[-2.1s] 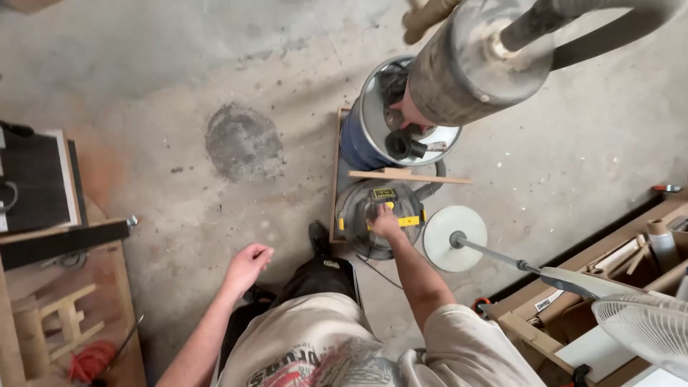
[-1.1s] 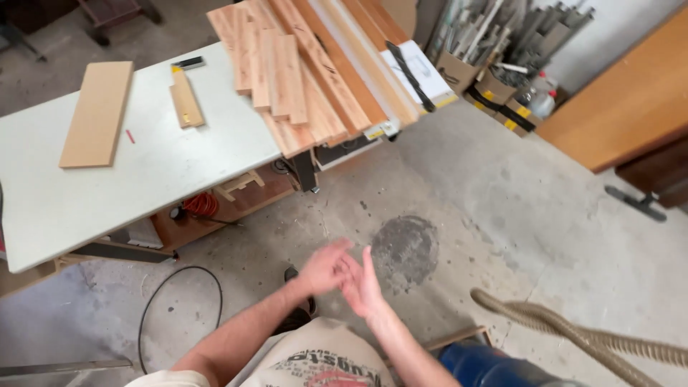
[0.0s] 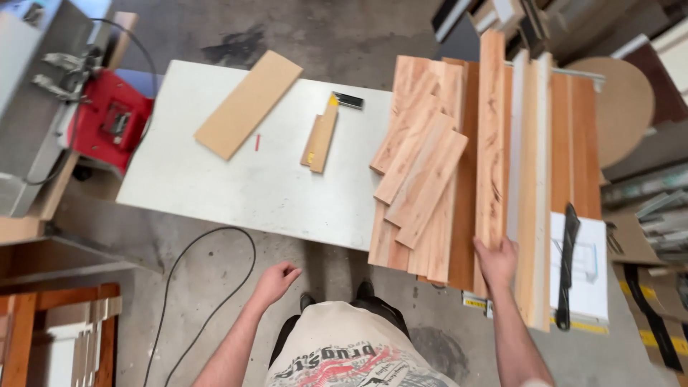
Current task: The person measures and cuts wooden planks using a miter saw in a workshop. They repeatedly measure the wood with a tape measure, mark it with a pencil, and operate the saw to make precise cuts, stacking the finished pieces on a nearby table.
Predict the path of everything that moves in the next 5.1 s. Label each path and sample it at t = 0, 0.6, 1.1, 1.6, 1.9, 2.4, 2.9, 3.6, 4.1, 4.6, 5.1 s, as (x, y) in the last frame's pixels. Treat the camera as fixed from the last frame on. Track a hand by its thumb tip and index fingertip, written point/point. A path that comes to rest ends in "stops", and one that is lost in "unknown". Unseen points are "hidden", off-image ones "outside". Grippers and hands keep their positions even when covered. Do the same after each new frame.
long wooden plank with dark swirling grain: (490, 161) (249, 216) (227, 210) stops
short red pencil: (258, 142) (258, 142) (258, 142) (265, 146) (253, 202) hidden hidden hidden hidden hidden hidden
left hand: (300, 270)/(296, 273) (237, 215)/(239, 217) (209, 218)/(211, 222) (194, 217)/(198, 216) (201, 221)/(201, 220) (263, 269)/(264, 271) (186, 360)/(187, 363) outside outside outside outside
right hand: (475, 241)/(495, 240) (344, 253)/(345, 232) (291, 219)/(304, 208) (265, 153)/(273, 153) (251, 214)/(249, 213) (277, 264)/(278, 263) (210, 275)/(202, 276) outside outside outside outside

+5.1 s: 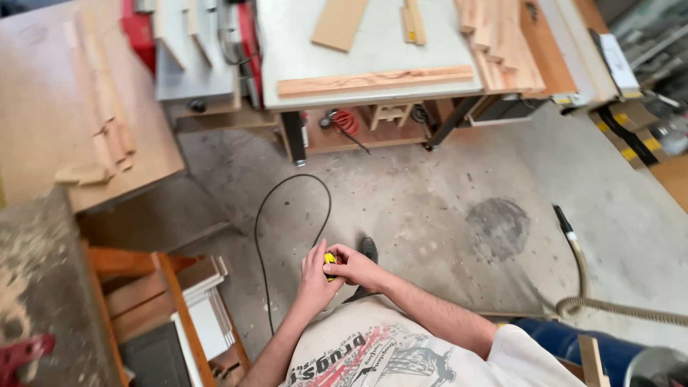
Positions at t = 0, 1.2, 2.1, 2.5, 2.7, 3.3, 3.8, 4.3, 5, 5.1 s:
long wooden plank with dark swirling grain: (375, 81) (386, 48) (394, 190) (353, 318) (303, 348) outside outside outside outside outside
yellow and black tape measure: (330, 266) (469, 101) (364, 61) (261, 171) (191, 211) (56, 226) (53, 213) stops
red and silver miter saw: (24, 353) (24, 353) (24, 353) (24, 353) (24, 353) (24, 353) (24, 353) outside outside outside
left hand: (341, 278)/(323, 242) (379, 92)/(375, 74) (379, 228)/(351, 219) (356, 317)/(328, 332) (334, 341)/(307, 361) (255, 373)/outside outside outside outside outside
right hand: (324, 268)/(325, 259) (468, 95)/(457, 101) (363, 59)/(358, 63) (252, 166)/(259, 166) (174, 204)/(192, 204) (37, 226)/(46, 216) (85, 378)/(96, 372) (86, 368)/(106, 352) outside outside

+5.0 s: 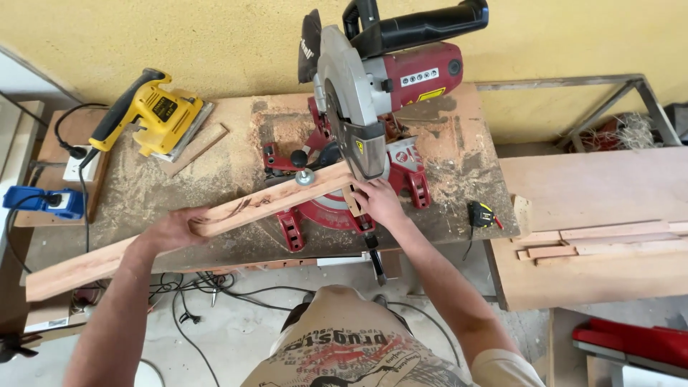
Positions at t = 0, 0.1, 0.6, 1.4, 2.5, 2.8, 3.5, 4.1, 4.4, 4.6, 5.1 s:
long wooden plank with dark swirling grain: (199, 226) (197, 222) (201, 216) (201, 220) (183, 231) (183, 233) (191, 228) (185, 230) (179, 234) (183, 232) (173, 233)
red and silver miter saw: (353, 134) (353, 134) (353, 134) (353, 134) (353, 134) (353, 134) (353, 134) (353, 134) (353, 134) (359, 144) (370, 155)
left hand: (208, 243)/(211, 213) (205, 239)/(209, 209) (290, 208)/(284, 188) (313, 202)/(296, 181) (333, 197)/(305, 180) (331, 198)/(305, 180) (329, 197)/(305, 180) (330, 197)/(304, 180) (337, 192)/(304, 180) stops
right hand: (351, 192)/(348, 179) (348, 186)/(345, 178) (353, 183)/(357, 188) (353, 181)/(358, 182) (348, 182)/(357, 177) (363, 187)/(367, 181) (347, 195)/(340, 166) (379, 199)/(379, 186) unknown

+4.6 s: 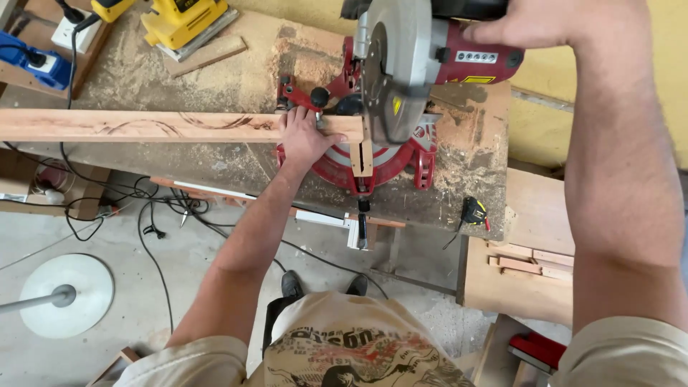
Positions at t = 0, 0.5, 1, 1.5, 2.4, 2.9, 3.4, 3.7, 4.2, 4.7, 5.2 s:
long wooden plank with dark swirling grain: (172, 127) (156, 127) (154, 126) (154, 125) (154, 126) (156, 126) (159, 125) (155, 126) (182, 127) (198, 129) (208, 128)
red and silver miter saw: (382, 95) (391, 110) (389, 116) (390, 112) (387, 122) (387, 126) (387, 130) (382, 110) (378, 87) stops
left hand: (345, 140)/(314, 117) (344, 136)/(316, 114) (345, 135)/(317, 114) (343, 135)/(318, 115) (344, 137)/(317, 116) (340, 139)/(318, 112) (340, 139)/(318, 113) (342, 137)/(315, 114) (340, 137)/(311, 113) (332, 142)/(307, 114) (238, 128)/(224, 144)
right hand: (468, 29)/(513, 31) (441, 144)/(449, 114) (429, 154)/(441, 137) (435, 142)/(448, 113) (431, 160)/(440, 140) (423, 172)/(436, 157) (415, 181)/(423, 168) (441, 118)/(452, 100) (460, 23)/outside (357, 138)/(359, 134) (352, 133)/(359, 127)

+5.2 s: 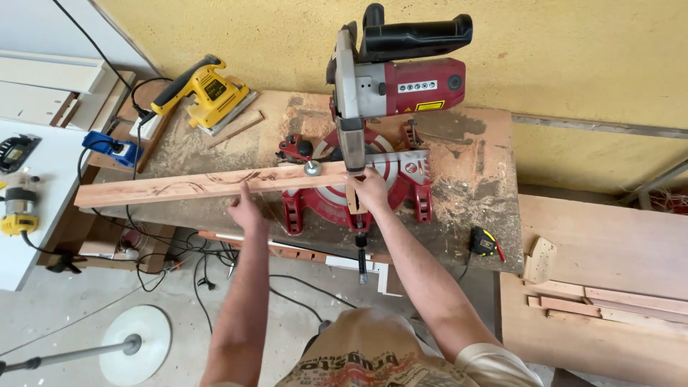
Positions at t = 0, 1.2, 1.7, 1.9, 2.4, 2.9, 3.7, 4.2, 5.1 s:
long wooden plank with dark swirling grain: (215, 184) (169, 234) (250, 182) (332, 251) (326, 194) (303, 185) (329, 191) stops
yellow and black tape measure: (483, 242) (483, 242) (483, 242) (483, 242) (483, 242) (483, 242) (368, 281) (215, 288) (87, 181)
left hand: (249, 184)/(241, 198) (173, 233)/(187, 225) (221, 295)/(215, 263) (251, 305)/(259, 266) (296, 215)/(298, 189) (292, 200)/(287, 179) (355, 284)/(350, 273) (81, 325)/(80, 309) outside
right hand: (344, 176)/(354, 171) (331, 295)/(346, 302) (325, 310)/(329, 288) (368, 283)/(356, 267) (390, 211)/(383, 220) (440, 241)/(440, 248) (357, 296)/(360, 268) (202, 305)/(183, 289) (68, 191)/(57, 176)

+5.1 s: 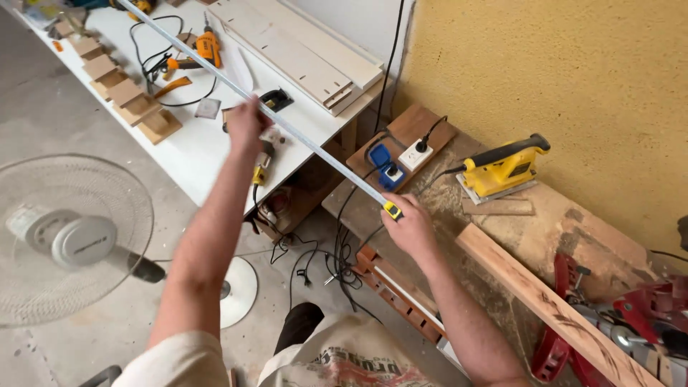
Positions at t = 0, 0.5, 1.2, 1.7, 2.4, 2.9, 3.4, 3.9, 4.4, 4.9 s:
yellow and black tape measure: (392, 211) (344, 114) (335, 102) (333, 106) (326, 103) (359, 175) outside outside outside outside
left hand: (257, 100)/(262, 108) (277, 56)/(277, 63) (290, 79)/(292, 87) (291, 78)/(291, 84) (281, 68)/(284, 73) (300, 61)/(309, 69) (433, 250)/(430, 254) (463, 224)/(454, 227) (447, 229)/(443, 228) outside
right hand: (381, 217)/(382, 198) (333, 113)/(336, 104) (326, 97)/(328, 90) (326, 103)/(327, 94) (318, 98)/(319, 85) (351, 171)/(357, 155) outside outside outside outside

